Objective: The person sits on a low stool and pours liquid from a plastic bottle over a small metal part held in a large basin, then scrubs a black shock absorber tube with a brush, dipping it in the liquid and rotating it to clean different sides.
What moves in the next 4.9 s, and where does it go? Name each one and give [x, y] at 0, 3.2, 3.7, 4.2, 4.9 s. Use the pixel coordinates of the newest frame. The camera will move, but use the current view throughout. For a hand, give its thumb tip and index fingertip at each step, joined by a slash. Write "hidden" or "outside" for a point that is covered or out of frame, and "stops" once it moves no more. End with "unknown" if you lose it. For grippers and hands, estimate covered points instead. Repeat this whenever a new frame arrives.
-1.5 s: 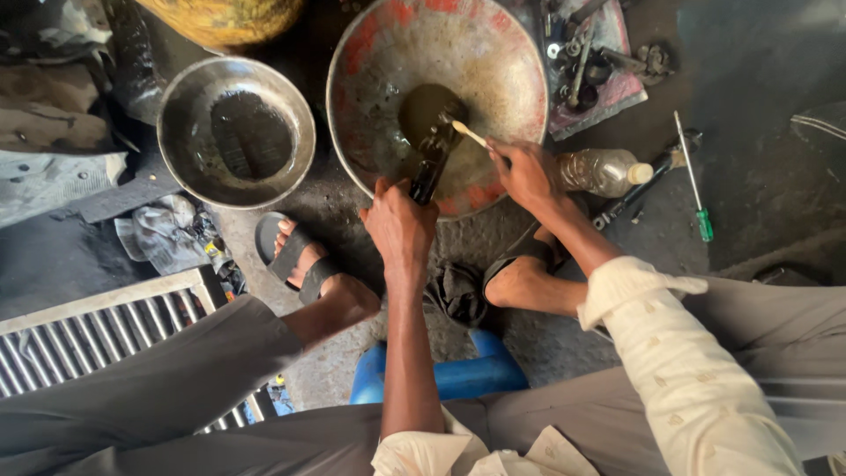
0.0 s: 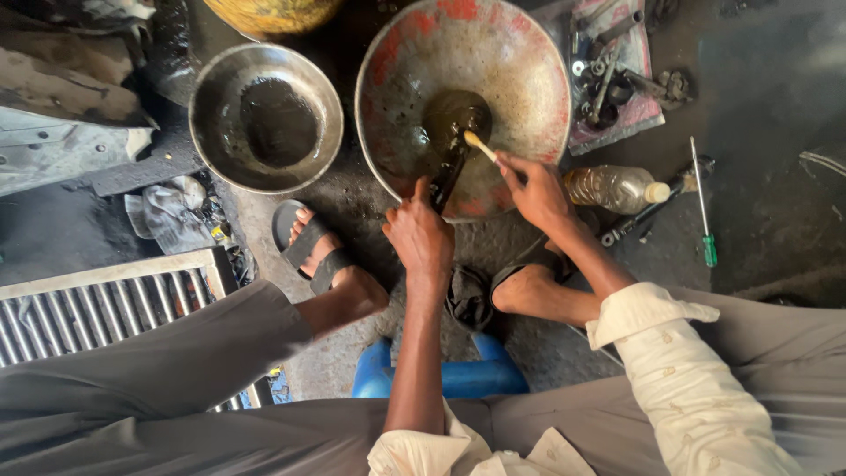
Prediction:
yellowish toothbrush: [489, 153] hidden hidden hidden [474, 118]
left hand: [429, 214]/[422, 178] [443, 198]/[434, 196] [454, 185]/[441, 181] [509, 162]/[493, 152] [469, 223]/[440, 188]

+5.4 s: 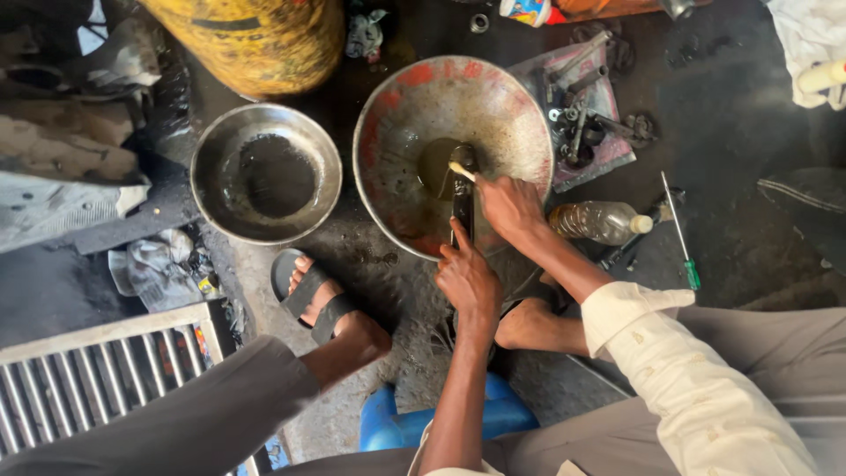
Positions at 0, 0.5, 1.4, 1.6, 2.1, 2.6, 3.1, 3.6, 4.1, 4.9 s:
yellowish toothbrush: [469, 176] [491, 140] [470, 157] [466, 172] [479, 172] [445, 173] [451, 190] [434, 150] [453, 147] [484, 167]
black shock absorber tube: [463, 201] [474, 192] [450, 199] [443, 204] [435, 202] [420, 210] [424, 206] [433, 199] [449, 195] [460, 187]
left hand: [474, 265]/[448, 217] [475, 246]/[464, 212] [456, 264]/[429, 217] [451, 255]/[425, 219] [441, 256]/[426, 223] [422, 256]/[424, 244] [427, 247]/[429, 242] [436, 231]/[440, 225] [457, 242]/[431, 206] [473, 232]/[448, 197]
right hand: [488, 175]/[488, 172] [501, 146]/[492, 137] [473, 159]/[472, 149] [469, 171]/[469, 163] [476, 179]/[478, 178] [451, 174]/[450, 165] [457, 194]/[456, 184] [449, 163]/[447, 157] [463, 153]/[462, 155] [495, 175]/[493, 168]

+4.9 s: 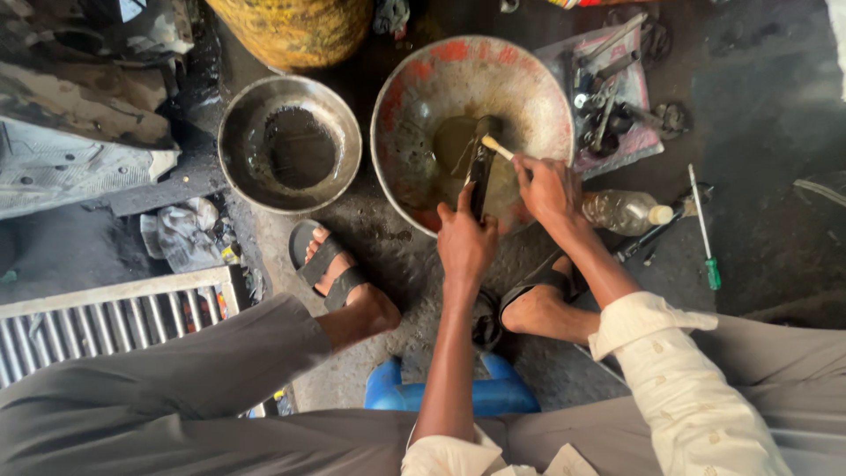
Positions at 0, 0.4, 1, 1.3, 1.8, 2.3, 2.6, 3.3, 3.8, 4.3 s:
yellowish toothbrush: [505, 153] [504, 157] [501, 175] [488, 171] [494, 166] [485, 190] [501, 154] [505, 156] [493, 146] [468, 165]
black shock absorber tube: [478, 172] [481, 173] [475, 177] [475, 179] [468, 182] [467, 180] [463, 180] [451, 177] [437, 174] [432, 170]
left hand: [488, 218]/[466, 182] [479, 230]/[466, 183] [459, 227]/[449, 198] [451, 229]/[449, 193] [443, 230]/[438, 196] [443, 234]/[436, 195] [438, 231]/[433, 194] [430, 231]/[417, 196] [423, 217]/[403, 199] [418, 192]/[411, 196]
right hand: [515, 162]/[514, 155] [510, 163]/[514, 168] [519, 188]/[520, 183] [507, 185]/[508, 185] [506, 177]/[508, 177] [501, 200]/[500, 200] [505, 164]/[506, 166] [505, 162]/[507, 156] [496, 157]/[496, 156] [477, 174]/[471, 175]

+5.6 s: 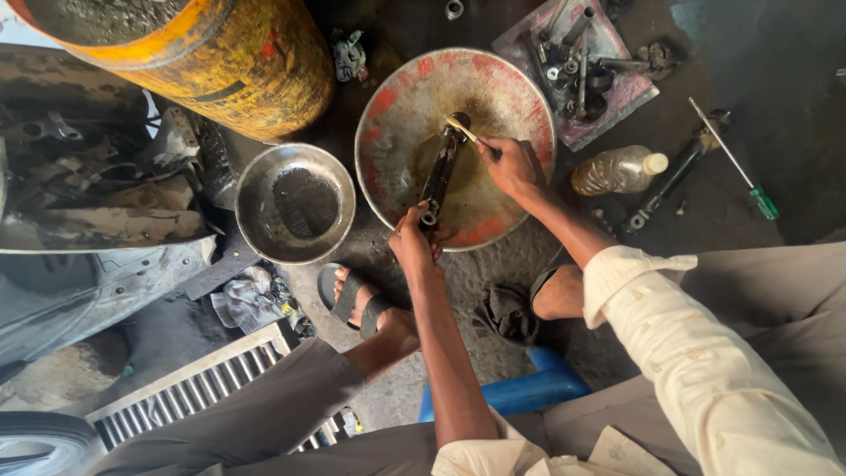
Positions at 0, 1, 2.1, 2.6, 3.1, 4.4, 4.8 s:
yellowish toothbrush: [471, 136] [509, 110] [475, 202] [478, 190] [450, 182] [463, 167] [465, 199]
black shock absorber tube: [442, 172] [436, 163] [389, 86] [350, 142] [311, 172] [335, 159] [334, 158]
left hand: [419, 205]/[428, 213] [393, 211]/[401, 203] [362, 26]/[349, 5] [285, 96]/[291, 101] [244, 171]/[265, 161] [261, 143]/[286, 140] [257, 138]/[282, 131]
right hand: [481, 144]/[482, 137] [516, 120]/[519, 119] [480, 193]/[469, 204] [498, 208]/[493, 197] [467, 197]/[461, 187] [496, 181]/[476, 171] [489, 217]/[474, 207]

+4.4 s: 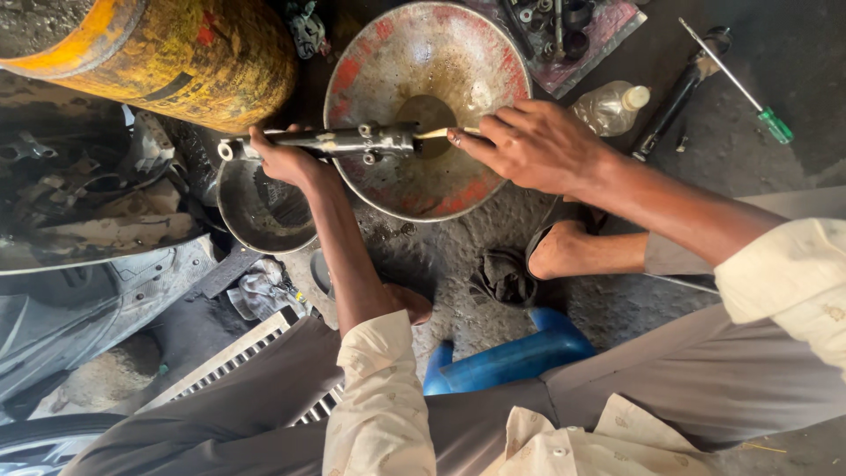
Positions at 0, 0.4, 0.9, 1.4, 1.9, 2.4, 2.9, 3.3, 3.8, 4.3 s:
yellowish toothbrush: [447, 132] [455, 166] [462, 173] [455, 180] [460, 187] [466, 160] [511, 117] [651, 44] [677, 75] [480, 155]
black shock absorber tube: [324, 141] [321, 140] [322, 143] [319, 148] [321, 142] [300, 141] [320, 125] [417, 106] [444, 143] [416, 173]
left hand: [248, 135]/[272, 129] [241, 131]/[266, 120] [230, 133]/[265, 122] [226, 141]/[245, 118] [218, 138]/[266, 121] [196, 152]/[244, 125] [263, 108]/[275, 95] [421, 130]/[397, 87] [447, 213]/[460, 189] [399, 215]/[419, 195]
right hand: [483, 143]/[462, 135] [481, 181]/[465, 173] [483, 187]/[470, 171] [488, 191]/[474, 179] [487, 189]/[474, 185] [502, 175]/[486, 167] [529, 137]/[519, 139] [667, 85]/[635, 79] [692, 129]/[660, 116] [504, 197]/[493, 189]

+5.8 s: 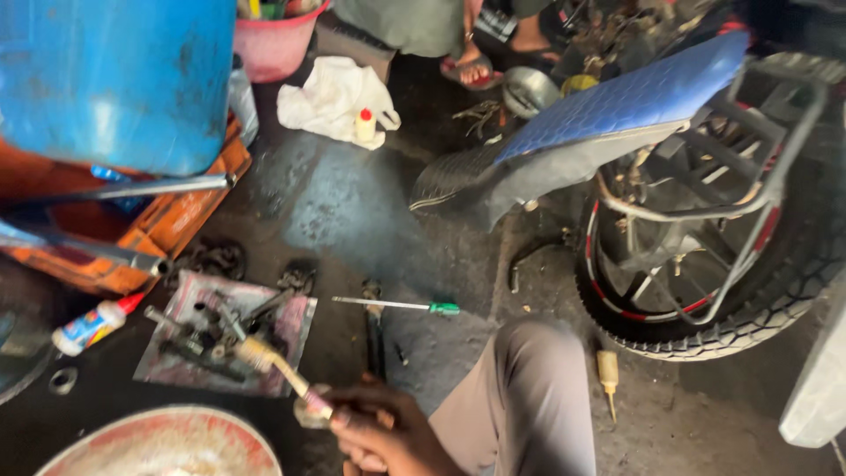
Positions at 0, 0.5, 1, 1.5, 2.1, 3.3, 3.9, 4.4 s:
yellowish toothbrush: [299, 385] [276, 391] [268, 411] [318, 363] [286, 420] [221, 464] [226, 470] [211, 422]
black shock absorber tube: [374, 331] [372, 329] [208, 471] outside outside outside outside outside
left hand: [396, 395]/[389, 384] [370, 369]/[370, 359] [240, 461]/[242, 441] outside outside outside outside outside
right hand: [339, 418]/[319, 401] [323, 434]/[302, 420] [321, 458]/[292, 442] [374, 396]/[360, 391] [304, 420]/[297, 416] [249, 475]/[247, 468] outside/[248, 470] [226, 435]/[231, 432]

